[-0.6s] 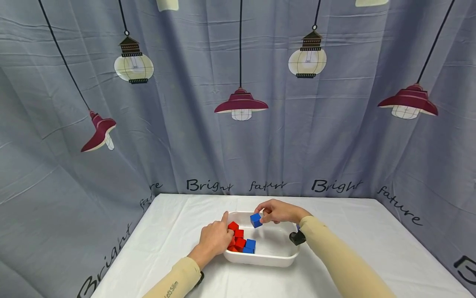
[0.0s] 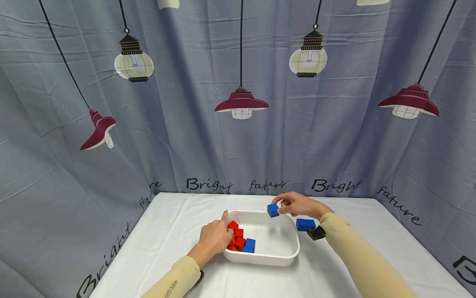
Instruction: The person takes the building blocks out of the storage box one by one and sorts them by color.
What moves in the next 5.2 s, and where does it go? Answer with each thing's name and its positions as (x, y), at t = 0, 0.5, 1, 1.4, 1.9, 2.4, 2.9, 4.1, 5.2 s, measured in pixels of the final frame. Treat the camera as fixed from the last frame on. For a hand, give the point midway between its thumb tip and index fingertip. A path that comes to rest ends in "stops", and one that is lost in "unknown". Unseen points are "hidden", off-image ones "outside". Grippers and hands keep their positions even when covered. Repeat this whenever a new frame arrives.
blue cube block: (273, 210) (292, 208) (306, 209) (315, 212) (321, 219) (320, 225) stops
right hand: (280, 208) (299, 207) (314, 208) (322, 211) (330, 218) (328, 224) (327, 225) (325, 220) (290, 215)

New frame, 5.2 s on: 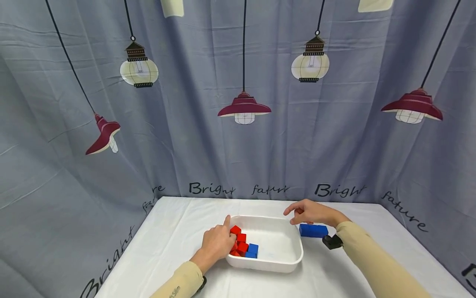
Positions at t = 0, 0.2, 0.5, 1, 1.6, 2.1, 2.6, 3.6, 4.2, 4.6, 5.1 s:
blue cube block: (253, 248) (253, 248) (253, 248) (253, 248) (253, 248) (252, 248) (252, 247) (253, 241) (253, 240) (253, 240) (255, 237)
right hand: (293, 219) (287, 220) (278, 221) (264, 229) (259, 241) (259, 248) (262, 249) (261, 242) (262, 241) (261, 239) (263, 236)

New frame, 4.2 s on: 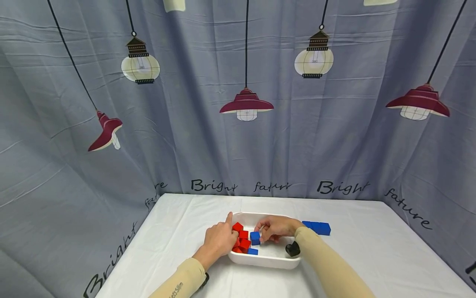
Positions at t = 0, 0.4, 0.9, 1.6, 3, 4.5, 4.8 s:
blue cube block: (255, 238) (255, 237) (257, 234) (262, 226) (297, 211) (334, 219) (335, 224)
right hand: (264, 238) (264, 237) (265, 233) (270, 226) (305, 210) (343, 220) (344, 224)

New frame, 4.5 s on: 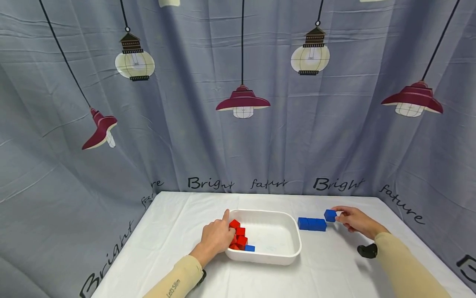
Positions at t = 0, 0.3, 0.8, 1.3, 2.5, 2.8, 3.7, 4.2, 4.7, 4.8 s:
blue cube block: (330, 215) (331, 221) (330, 224) stops
right hand: (339, 216) (340, 220) (339, 224) (338, 224) (304, 212) (295, 213) (271, 226) (265, 232) (258, 241) (257, 243)

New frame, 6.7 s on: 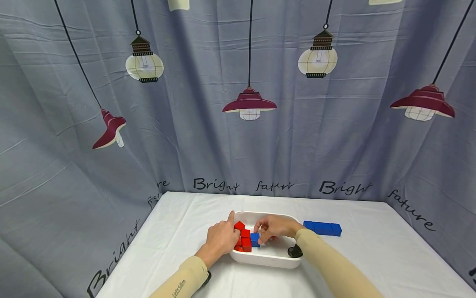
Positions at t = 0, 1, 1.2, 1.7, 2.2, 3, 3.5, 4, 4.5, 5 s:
blue cube block: (255, 239) (257, 238) (260, 233) (273, 224) (286, 216) (309, 205) (325, 205) (334, 210) (343, 216) (345, 221)
right hand: (263, 238) (265, 235) (267, 232) (280, 222) (293, 214) (316, 203) (332, 205) (343, 209) (352, 216) (354, 221)

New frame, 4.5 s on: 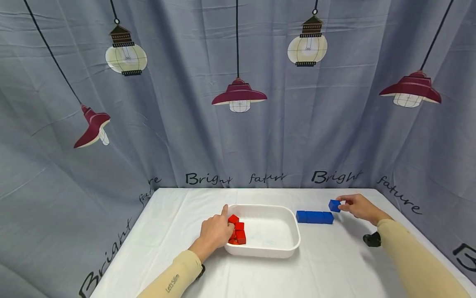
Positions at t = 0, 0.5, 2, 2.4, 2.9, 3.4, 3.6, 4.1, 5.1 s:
blue cube block: (335, 205) (337, 210) (337, 218) stops
right hand: (344, 205) (346, 209) (334, 208) (314, 202) (292, 201) (271, 204) (264, 207) (253, 216) (249, 227)

